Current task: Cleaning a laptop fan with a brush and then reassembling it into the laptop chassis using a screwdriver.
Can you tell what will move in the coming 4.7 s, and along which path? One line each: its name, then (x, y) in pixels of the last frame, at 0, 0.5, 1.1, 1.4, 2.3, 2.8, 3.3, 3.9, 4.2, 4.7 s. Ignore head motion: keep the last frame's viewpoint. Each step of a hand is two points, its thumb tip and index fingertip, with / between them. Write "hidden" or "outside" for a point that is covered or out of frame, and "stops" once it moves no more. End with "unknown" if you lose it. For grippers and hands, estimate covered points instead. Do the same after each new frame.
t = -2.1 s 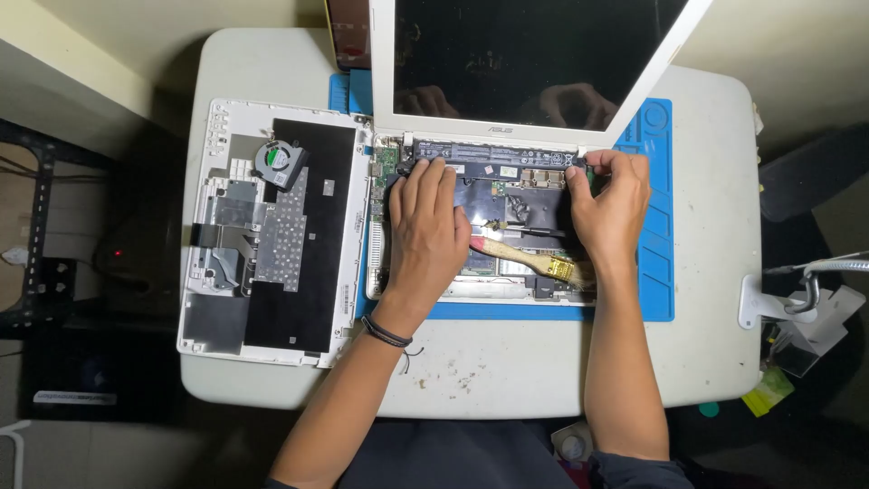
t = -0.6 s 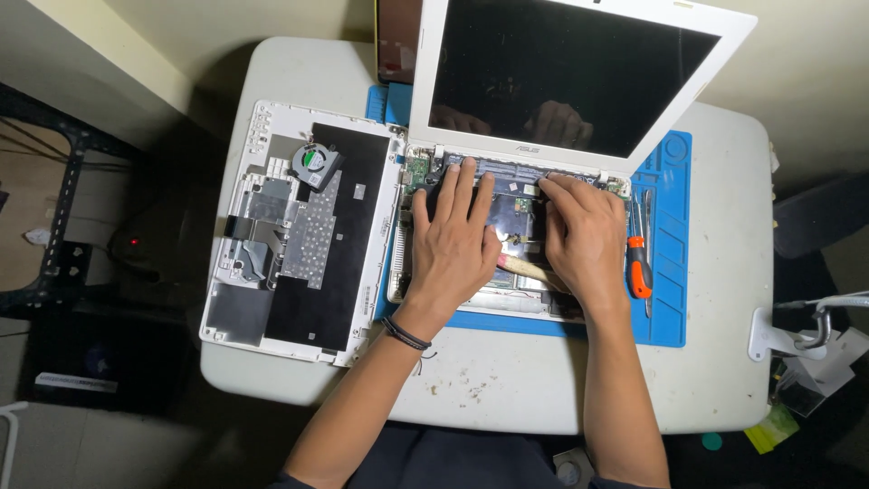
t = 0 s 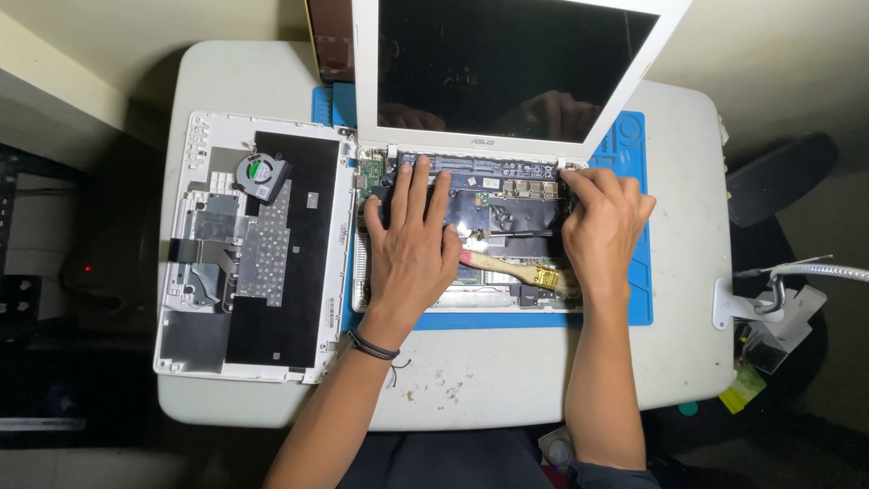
small laptop cooling fan: (262, 175) (262, 175) (262, 175) (262, 175) (262, 175) (272, 179) (289, 198) (450, 171) (470, 201) (433, 192)
left hand: (450, 230)/(446, 177) (450, 231)/(443, 178) (454, 235)/(439, 177) (457, 231)/(439, 177) (461, 236)/(440, 193) (463, 238)/(439, 196) (445, 239)/(424, 200) (451, 239)/(447, 215) (457, 232)/(448, 189) (428, 208)/(428, 170)
right hand: (593, 194)/(561, 182) (560, 195)/(527, 175) (522, 201)/(493, 178) (507, 200)/(484, 185) (291, 222)/(286, 193) (293, 226)/(281, 203) (302, 228)/(281, 195) (435, 194)/(461, 182) (456, 222)/(489, 210) (498, 268)/(506, 248)

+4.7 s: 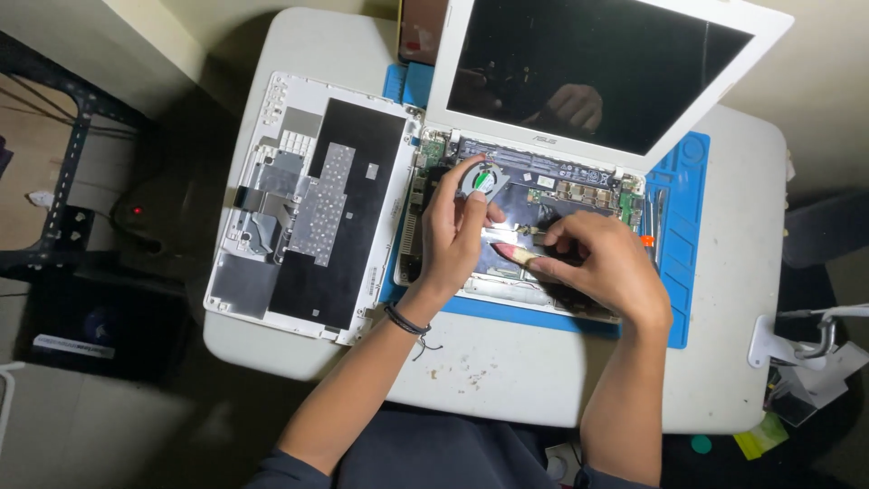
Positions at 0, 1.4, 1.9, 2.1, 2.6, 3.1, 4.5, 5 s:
small laptop cooling fan: (483, 181) (494, 194) (498, 192) stops
wooden paintbrush with red tip: (546, 268) (579, 218) (591, 225) (598, 225) (590, 226) (595, 229) (571, 228) (570, 231)
left hand: (479, 195)/(484, 157) (496, 218)/(501, 161) (499, 217)/(511, 179) (497, 218)/(512, 185) (496, 216)/(510, 188) (494, 214)/(505, 200) (492, 197)/(507, 180) (483, 202)/(500, 189)
right hand: (535, 265)/(547, 247) (591, 219)/(594, 220) (601, 227)/(608, 229) (609, 222)/(614, 229) (596, 225)/(599, 232) (595, 226)/(603, 236) (571, 232)/(576, 236) (571, 236)/(573, 241)

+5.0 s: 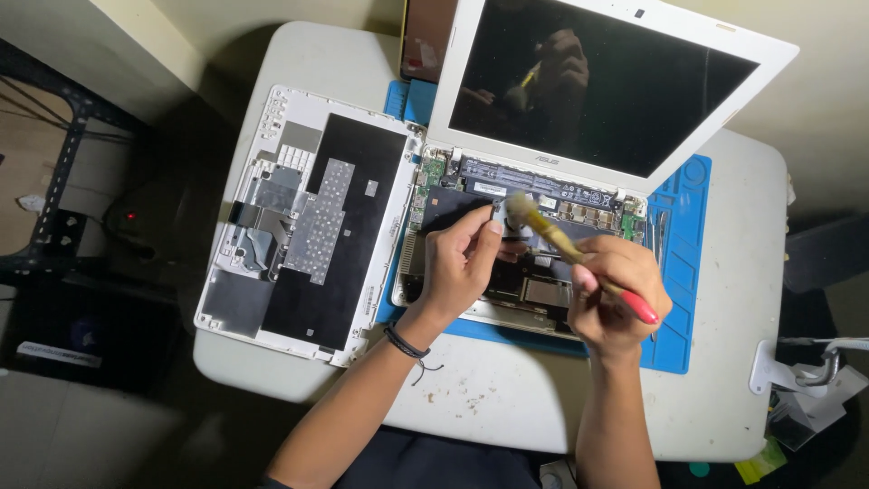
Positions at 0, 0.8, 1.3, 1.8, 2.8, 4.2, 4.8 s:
small laptop cooling fan: (505, 221) (504, 227) (510, 217) (500, 220) (509, 228) (503, 243) (505, 237)
wooden paintbrush with red tip: (578, 259) (572, 256) (619, 259) (614, 256) (616, 261) (618, 265) (608, 274)
left hand: (490, 225)/(507, 211) (493, 225)/(509, 226) (502, 229)/(507, 212) (493, 229)/(506, 215) (517, 231)/(520, 225) (521, 241)/(517, 227) (525, 247)/(520, 223)
right hand: (580, 265)/(581, 269) (571, 266)/(574, 267) (639, 270)/(647, 268) (624, 254)/(630, 256) (640, 254)/(643, 262) (633, 279)/(636, 273) (613, 300)/(621, 285)

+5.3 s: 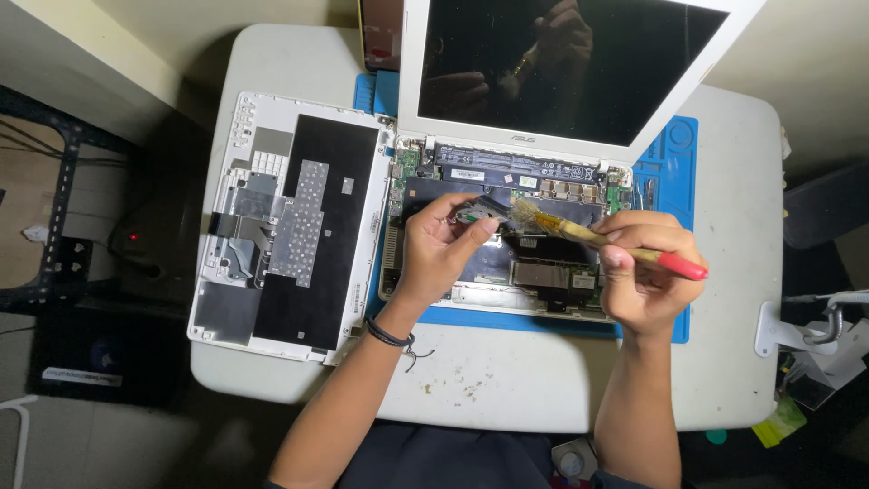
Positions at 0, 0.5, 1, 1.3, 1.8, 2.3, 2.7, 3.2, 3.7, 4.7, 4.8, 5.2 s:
wooden paintbrush with red tip: (604, 240) (586, 236) (605, 233) (622, 234) (601, 230) (631, 226) (614, 225) (573, 238) (570, 237) (615, 233) (595, 230) (600, 238)
left hand: (495, 223)/(486, 201) (495, 221)/(488, 201) (490, 218)/(484, 204) (489, 218)/(489, 195) (470, 220)/(495, 207) (485, 213)/(505, 204) (475, 240)/(498, 188) (473, 206)/(461, 173) (466, 201)/(459, 174) (480, 205)/(463, 195) (484, 206)/(472, 177) (482, 212)/(477, 197)
right hand: (615, 247)/(621, 247) (599, 244)/(603, 242) (629, 245)/(630, 235) (647, 232)/(651, 232) (620, 230)/(624, 229) (665, 218)/(660, 224) (635, 217)/(637, 221) (583, 230)/(587, 238) (582, 235)/(589, 240) (631, 234)/(634, 240) (612, 236)/(614, 238) (603, 233)/(612, 243)

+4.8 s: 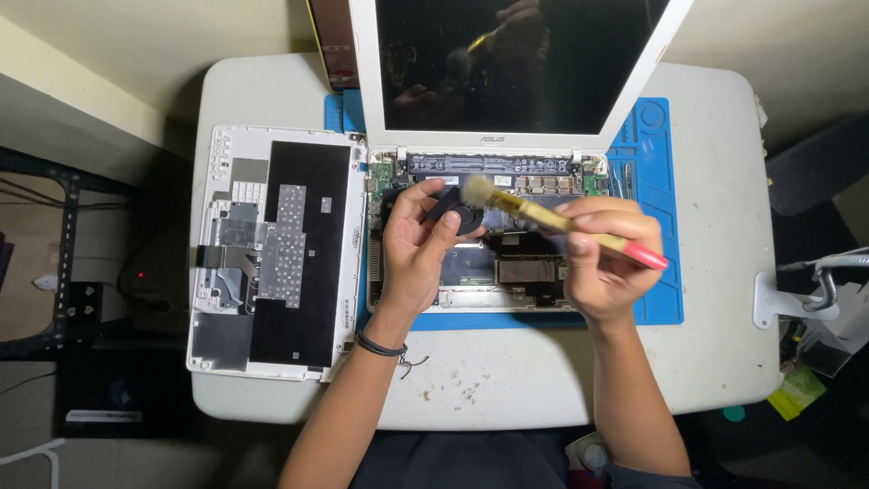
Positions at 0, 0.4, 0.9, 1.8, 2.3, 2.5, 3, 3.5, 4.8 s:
wooden paintbrush with red tip: (563, 224) (570, 231) (553, 241) (558, 230) (539, 239) (522, 253) (533, 244) stops
left hand: (455, 211)/(442, 184) (457, 217)/(452, 203) (454, 217)/(443, 206) (455, 215)/(446, 194) (445, 212)/(440, 204) (428, 204)/(432, 207) (440, 210)/(436, 215) (445, 211)/(442, 218) (436, 204)/(434, 215)
right hand: (579, 229)/(583, 230) (571, 226)/(583, 235) (561, 244)/(573, 247) (568, 227)/(579, 233) (541, 243)/(548, 245) (519, 254)/(524, 252) (537, 249)/(539, 248) stops

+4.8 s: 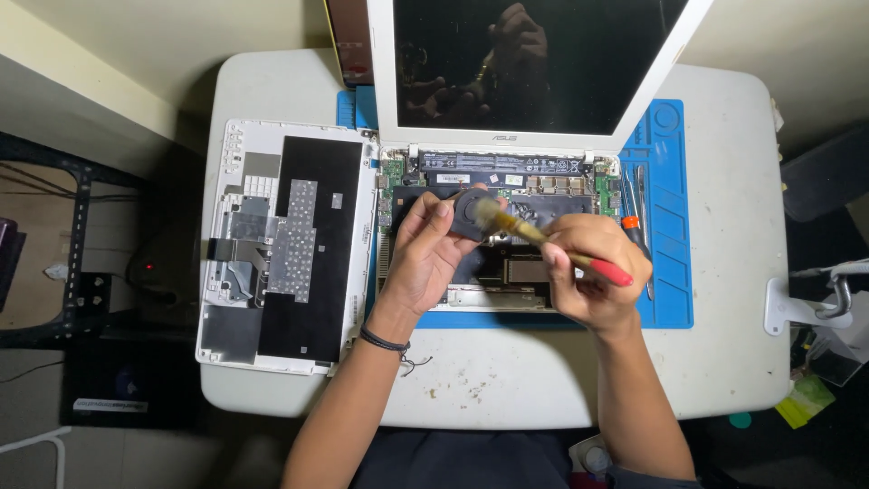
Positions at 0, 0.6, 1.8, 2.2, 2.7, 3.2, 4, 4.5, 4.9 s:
small laptop cooling fan: (471, 213) (468, 211) (468, 216) (469, 213) (465, 212) (462, 220) (462, 214) (454, 208) (465, 211)
wooden paintbrush with red tip: (551, 244) (602, 237) (561, 247) (579, 249) (584, 231) (580, 226) (593, 235) (596, 240) (608, 230)
left hand: (448, 201)/(446, 212) (442, 199)/(448, 199) (477, 222)/(460, 201) (471, 216)/(451, 197) (468, 214)/(461, 198) (467, 223)/(453, 216) (452, 213)/(441, 195) (444, 209)/(439, 191) (459, 215)/(452, 186)
right hand: (550, 243)/(555, 248) (610, 229)/(616, 234) (561, 250)/(571, 256) (582, 252)/(588, 255) (587, 225)/(597, 234) (609, 220)/(609, 222) (612, 242)/(620, 243) (610, 232)/(615, 235) (636, 238)/(638, 235)

